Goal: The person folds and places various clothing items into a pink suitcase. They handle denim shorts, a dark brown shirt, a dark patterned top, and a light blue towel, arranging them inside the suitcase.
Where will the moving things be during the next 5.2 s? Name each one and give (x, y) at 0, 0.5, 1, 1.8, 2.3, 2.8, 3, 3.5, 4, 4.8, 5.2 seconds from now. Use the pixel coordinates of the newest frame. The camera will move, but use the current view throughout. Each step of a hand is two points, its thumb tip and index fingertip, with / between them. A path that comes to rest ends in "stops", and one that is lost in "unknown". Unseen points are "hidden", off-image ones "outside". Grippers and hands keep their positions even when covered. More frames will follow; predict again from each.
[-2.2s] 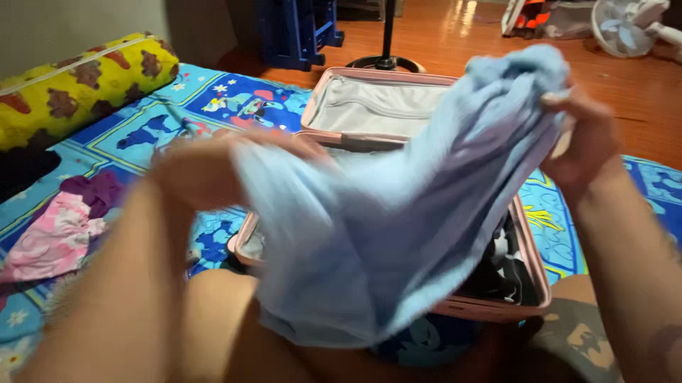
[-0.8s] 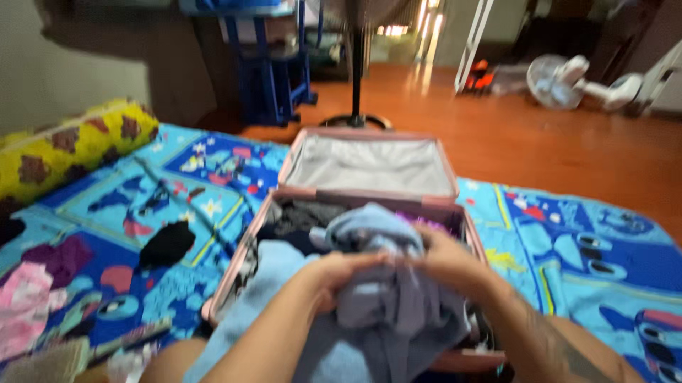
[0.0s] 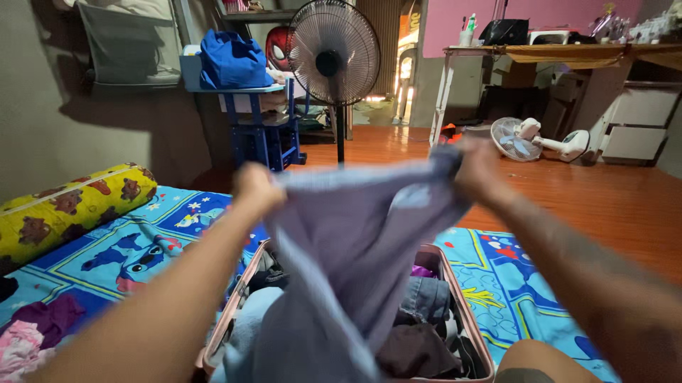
light blue hooded towel: (346, 266) (363, 235) (369, 244) (368, 195) (359, 249) (360, 237) (360, 250) (375, 265) (375, 292) (371, 265) (381, 263)
left hand: (280, 198)/(274, 189) (275, 133)/(285, 133) (324, 138)/(325, 142) (239, 89)/(239, 84) (236, 166)/(227, 168) (213, 158)/(224, 163) (229, 151)/(238, 164) (230, 172)/(235, 187) (335, 106)/(354, 159) (343, 220)/(353, 204) (301, 189)/(287, 167)
right hand: (451, 165)/(440, 153) (454, 109)/(451, 123) (490, 93)/(427, 135) (507, 51)/(492, 44) (466, 143)/(452, 149) (490, 140)/(472, 141) (480, 145)/(466, 152) (466, 147)/(456, 145) (335, 170)/(336, 147) (371, 180)/(352, 158) (404, 185)/(383, 172)

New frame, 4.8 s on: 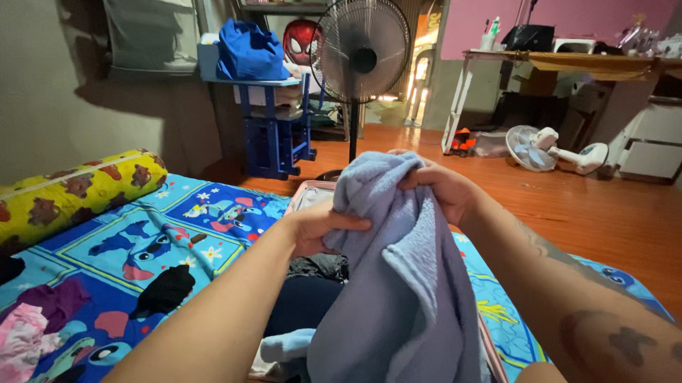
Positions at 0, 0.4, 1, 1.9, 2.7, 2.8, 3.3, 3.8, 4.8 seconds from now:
light blue hooded towel: (396, 277) (404, 272) (386, 214) (384, 238) (394, 214) (391, 238) (380, 209) (374, 283) (348, 355)
left hand: (368, 226)/(377, 208) (322, 189)/(307, 164) (301, 98)/(290, 74) (355, 132)/(369, 97) (337, 112)/(337, 126) (349, 179)/(357, 184) (339, 162)/(331, 142) (313, 303)/(312, 290) (326, 364)/(333, 347)
right hand: (402, 184)/(381, 159) (434, 190)/(411, 175) (467, 177)/(461, 159) (405, 136)/(389, 113) (414, 122)/(408, 119) (411, 133)/(402, 135) (437, 105)/(418, 95) (407, 248)/(394, 222) (373, 343)/(400, 299)

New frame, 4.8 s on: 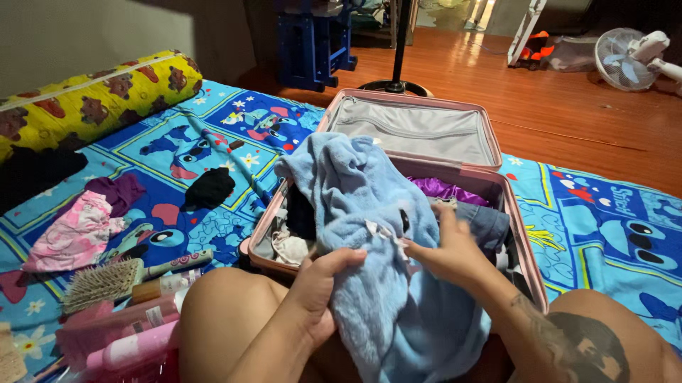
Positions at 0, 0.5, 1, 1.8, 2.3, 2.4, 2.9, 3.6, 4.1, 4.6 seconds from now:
light blue hooded towel: (378, 245) (372, 210) (366, 239) (349, 235) (367, 227) (356, 227) (352, 231) (283, 216) (350, 232) (387, 270)
left hand: (359, 245)/(365, 235) (284, 206)/(351, 224) (332, 250)/(347, 259) (358, 268)/(334, 252) (410, 289)/(392, 254) (403, 296)/(392, 260) (430, 272)/(393, 210) (97, 139)/(135, 120) (51, 192)/(89, 183) (344, 178)/(357, 180)
right hand: (402, 239)/(432, 203) (325, 258)/(314, 230) (401, 281)/(423, 246) (420, 264)/(455, 239) (456, 232)/(452, 236) (441, 232)/(438, 225) (465, 190)/(432, 161) (399, 274)/(397, 245) (558, 175)/(553, 157) (414, 207)/(408, 173)

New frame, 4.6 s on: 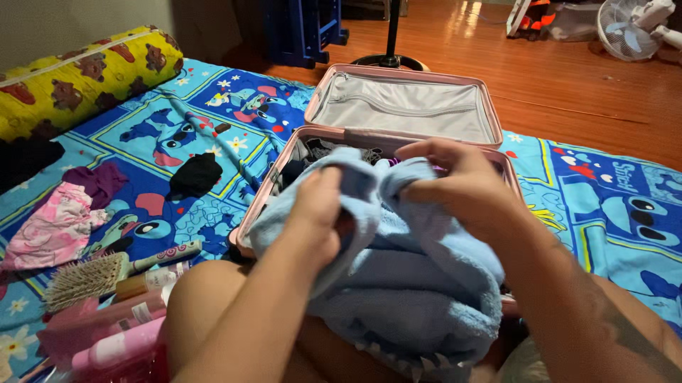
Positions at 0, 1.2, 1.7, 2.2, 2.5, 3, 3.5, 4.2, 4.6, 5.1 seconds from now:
light blue hooded towel: (384, 261) (421, 203) (412, 148) (402, 196) (392, 195) (394, 217) (395, 158) (397, 222) (410, 263) (382, 273)
left hand: (337, 163)/(351, 165) (336, 227)/(318, 174) (248, 90)/(269, 99) (239, 171)/(237, 140) (201, 160)/(201, 146) (208, 155)/(253, 158) (199, 83)/(252, 70) (236, 170)/(255, 160) (191, 221)/(220, 226) (303, 251)/(256, 234)
right hand: (412, 194)/(406, 156) (546, 13)/(539, 15) outside (570, 120)/(561, 124) (580, 155)/(571, 130) (550, 210)/(536, 202) (556, 84)/(537, 89) (547, 191)/(536, 177) (556, 248)/(556, 249) (452, 241)/(484, 232)

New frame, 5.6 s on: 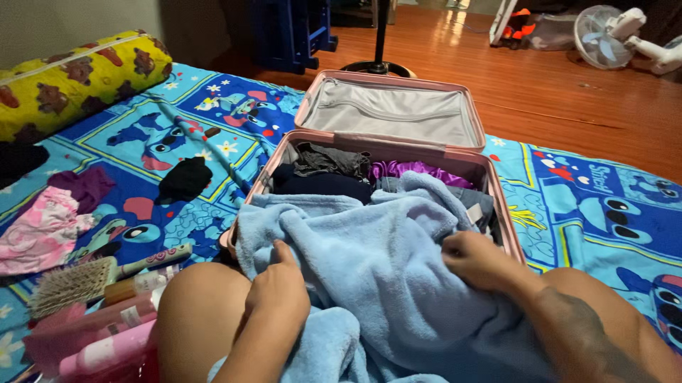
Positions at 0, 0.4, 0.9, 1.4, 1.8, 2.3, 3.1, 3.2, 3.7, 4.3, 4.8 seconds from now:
light blue hooded towel: (378, 277) (378, 282) (398, 282) (415, 126) (398, 192) (394, 203) (394, 212) (394, 212) (391, 209) (387, 181) (402, 154)
left hand: (287, 286)/(268, 241) (273, 237)/(293, 235) (309, 202)/(305, 208) (324, 65)/(327, 81) (306, 186)/(302, 197) (315, 247)/(286, 183) (309, 250)/(301, 219) (308, 252)/(300, 220) (312, 264)/(281, 200) (301, 133)/(296, 126) (265, 139)/(267, 124)
right hand: (442, 250)/(446, 251) (468, 247)/(491, 233) (479, 258)/(484, 262) (591, 4)/(567, 12) (519, 177)/(522, 191) (480, 255)/(495, 212) (474, 279)/(485, 232) (474, 280)/(485, 233) (471, 278)/(481, 227) (503, 198)/(499, 178) (532, 189)/(540, 166)

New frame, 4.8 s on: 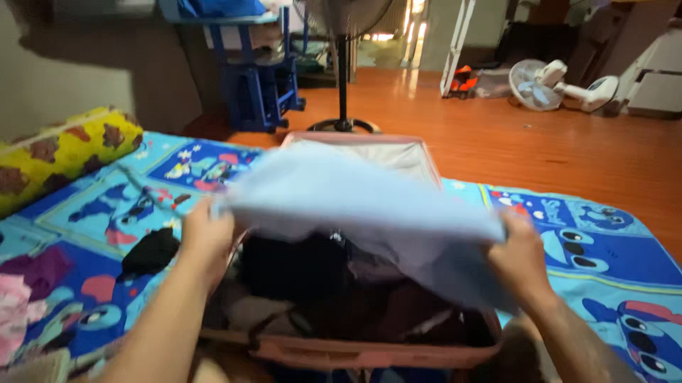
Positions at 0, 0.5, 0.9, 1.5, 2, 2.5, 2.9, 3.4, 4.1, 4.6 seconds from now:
light blue hooded towel: (362, 207) (361, 241) (355, 274) (366, 233) (373, 204) (354, 186) (351, 245) (359, 280) (353, 168) (352, 259)
left hand: (224, 203)/(226, 188) (207, 267)/(199, 241) (224, 356)/(241, 315) (337, 188)/(348, 166) (330, 239)/(300, 204) (293, 125)/(275, 102) (301, 166)/(298, 160) (315, 237)/(317, 234) (284, 187)/(284, 174) (311, 323)/(294, 282)
right hand: (488, 231)/(492, 208) (514, 264)/(518, 225) (506, 340)/(483, 286) (383, 200)/(354, 164) (404, 152)/(397, 137) (414, 146)/(405, 118) (392, 207)/(387, 191) (385, 240)/(375, 220) (406, 169)/(403, 165) (391, 312)/(387, 280)

